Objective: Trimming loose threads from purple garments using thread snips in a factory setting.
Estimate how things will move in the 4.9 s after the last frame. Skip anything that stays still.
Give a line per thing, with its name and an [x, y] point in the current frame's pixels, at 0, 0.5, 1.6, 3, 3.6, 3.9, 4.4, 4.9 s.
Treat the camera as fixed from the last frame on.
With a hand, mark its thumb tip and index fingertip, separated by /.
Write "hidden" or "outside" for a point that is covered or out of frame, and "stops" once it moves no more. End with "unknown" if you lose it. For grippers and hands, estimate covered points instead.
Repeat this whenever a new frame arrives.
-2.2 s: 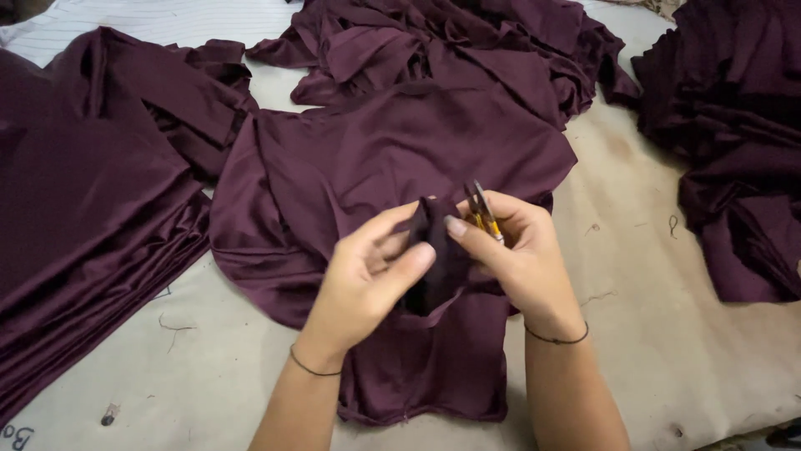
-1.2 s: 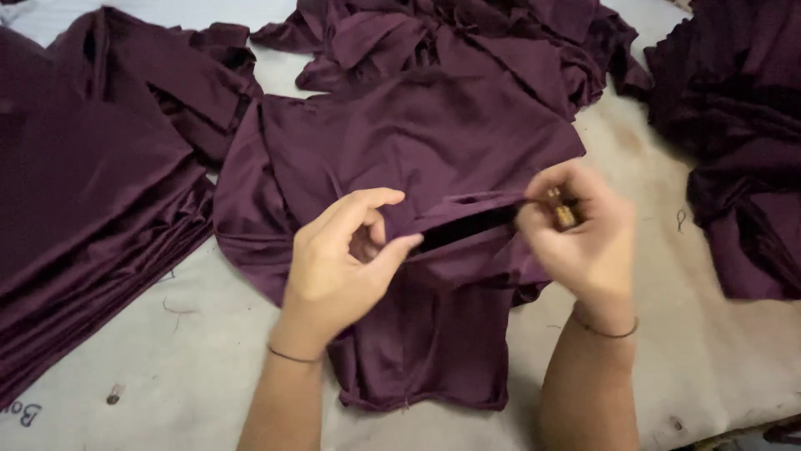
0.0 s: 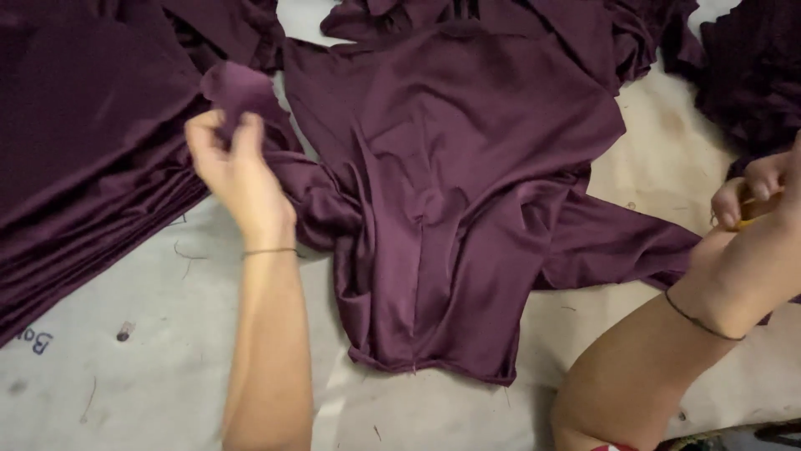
purple satin long-sleeved top: [432, 185] [448, 193] [465, 202] [446, 201] [462, 258] [447, 266] [449, 232] [472, 304]
yellow thread snips: [748, 223] [790, 208] [542, 146] [633, 163] [648, 150] [598, 158] [719, 89] outside
left hand: [266, 131]/[253, 130] [421, 249]/[383, 242] [437, 186]/[428, 195] [352, 136]/[319, 107] [367, 189]/[344, 182] [313, 191]/[290, 174] [258, 88]/[258, 83] [169, 381]/[157, 357]
right hand: [794, 154]/[794, 181] outside [512, 145]/[505, 141] [609, 143]/[610, 157] [613, 147]/[622, 158] [552, 160]/[571, 157] [677, 133]/[675, 115] [782, 338]/outside

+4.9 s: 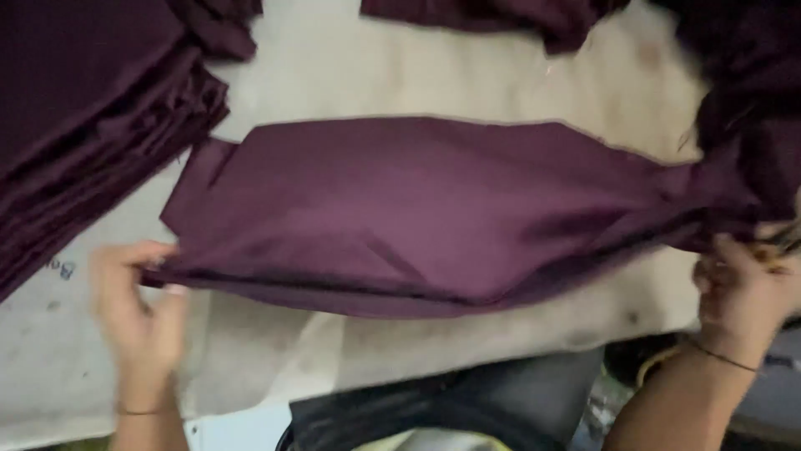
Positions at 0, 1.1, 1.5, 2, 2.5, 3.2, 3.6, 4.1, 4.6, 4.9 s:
purple satin long-sleeved top: [432, 207] [427, 237] [436, 270] [436, 279] [432, 277] [436, 274] [441, 279] [440, 287] [443, 284] [442, 279]
yellow thread snips: [773, 247] [501, 367] [506, 382] [491, 422] [482, 417] [522, 407] [507, 411] [454, 430] [488, 435] [535, 404]
left hand: [169, 271]/[157, 251] [427, 366]/[426, 342] [430, 395]/[414, 390] [433, 414]/[424, 396] [437, 416]/[433, 399] [401, 419]/[399, 403] [417, 425]/[422, 415] [423, 423]/[427, 416] [421, 423]/[427, 412] [353, 419]/[353, 392]
right hand: [720, 238]/[757, 234] [478, 364]/[476, 358] [478, 381]/[480, 358] [480, 421]/[493, 406] [478, 414]/[487, 405] [493, 396]/[506, 388] [481, 414]/[495, 381] [445, 435]/[464, 419] [448, 418]/[457, 412] [498, 379]/[504, 384]

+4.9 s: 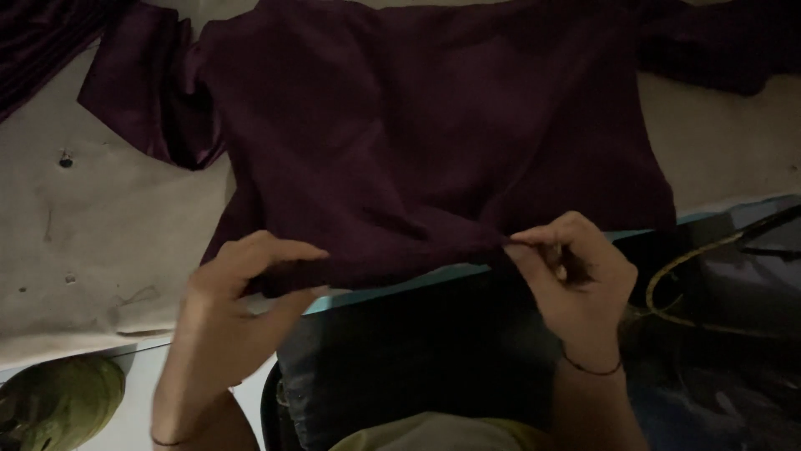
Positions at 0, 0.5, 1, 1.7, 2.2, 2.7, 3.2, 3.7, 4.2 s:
yellow thread snips: [556, 261] [560, 241] [656, 197] [659, 169] [450, 188] [367, 250] [418, 194] [431, 196] [443, 243]
left hand: [333, 294]/[329, 260] [316, 289]/[319, 263] [236, 252]/[239, 231] [204, 240]/[208, 249] [262, 233]/[270, 226] [312, 243]/[331, 247] [345, 221]/[362, 216] [356, 226]/[369, 225] [346, 229]/[371, 218]
right hand: [508, 241]/[517, 244] [512, 223]/[517, 225] [595, 188]/[600, 202] [611, 157]/[616, 165] [446, 212]/[462, 142] [340, 248]/[328, 243] [383, 196]/[382, 212] [397, 201]/[387, 206] [416, 250]/[419, 213]

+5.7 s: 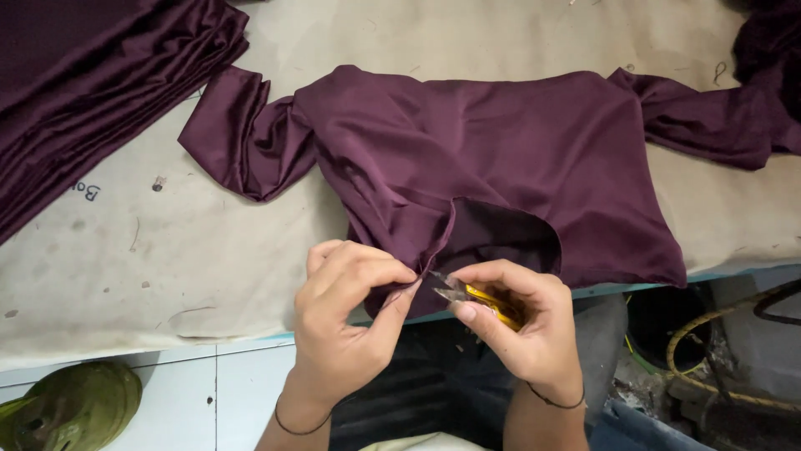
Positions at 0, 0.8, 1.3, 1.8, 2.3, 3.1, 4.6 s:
purple satin long-sleeved top: [482, 173] [487, 174] [495, 174] [504, 176] [506, 175] [519, 177] [511, 177]
yellow thread snips: [476, 298] [475, 304] [480, 292] [492, 287] [505, 297] [498, 298] [552, 244]
left hand: [411, 279]/[410, 286] [408, 284]/[425, 302] [439, 288]/[434, 285] [430, 260]/[438, 261] [448, 261]/[459, 264] [463, 265]/[477, 270] [412, 319]/[391, 316]
right hand: [455, 306]/[455, 280] [455, 309]/[459, 297] [450, 303]/[457, 264] [458, 286]/[460, 292] [483, 304]/[481, 286] [471, 313]/[466, 292] [526, 231]/[531, 225]

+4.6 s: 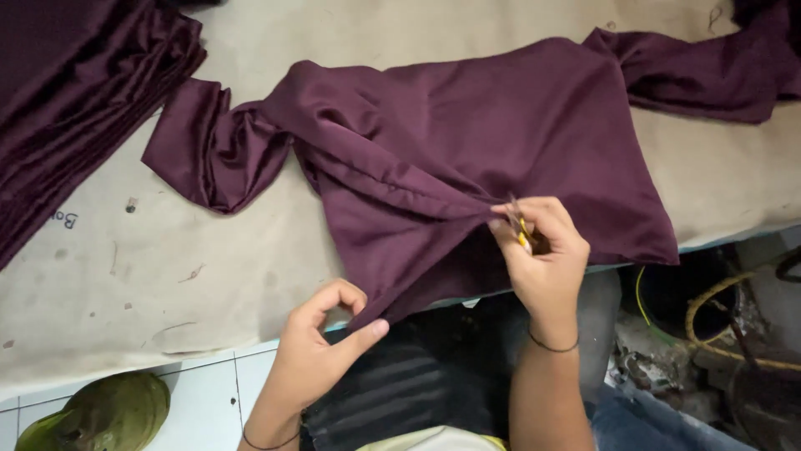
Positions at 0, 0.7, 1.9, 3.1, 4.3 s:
yellow thread snips: [521, 229] [595, 237] [425, 316] [452, 299] [445, 321]
left hand: [379, 319]/[357, 319] [313, 298]/[316, 296] [334, 300]/[346, 293] [321, 297]/[331, 301] [386, 324]/[397, 328]
right hand: [494, 218]/[498, 211] [568, 222]/[564, 214] [400, 330]/[409, 300] [425, 317]/[433, 285] [422, 336]/[426, 303]

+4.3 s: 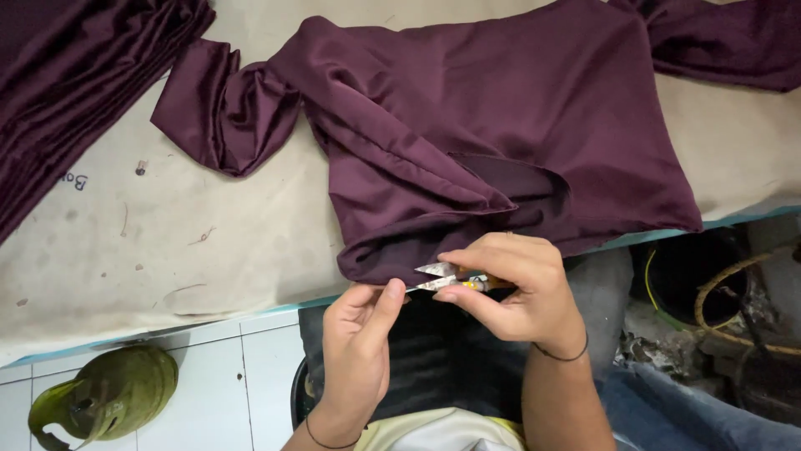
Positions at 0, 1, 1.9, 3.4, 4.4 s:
purple satin long-sleeved top: [488, 135] [487, 153] [497, 149] [489, 155] [488, 150]
yellow thread snips: [461, 278] [524, 264] [465, 289] [523, 277] [506, 287]
left hand: [399, 284]/[410, 289] [359, 288]/[381, 277] [375, 284]/[385, 294] [409, 288]/[446, 292] [398, 288]/[450, 296]
right hand: [437, 293]/[442, 260] [493, 270]/[505, 251] [441, 297]/[456, 273] [496, 286]/[506, 268] [480, 306]/[489, 283]

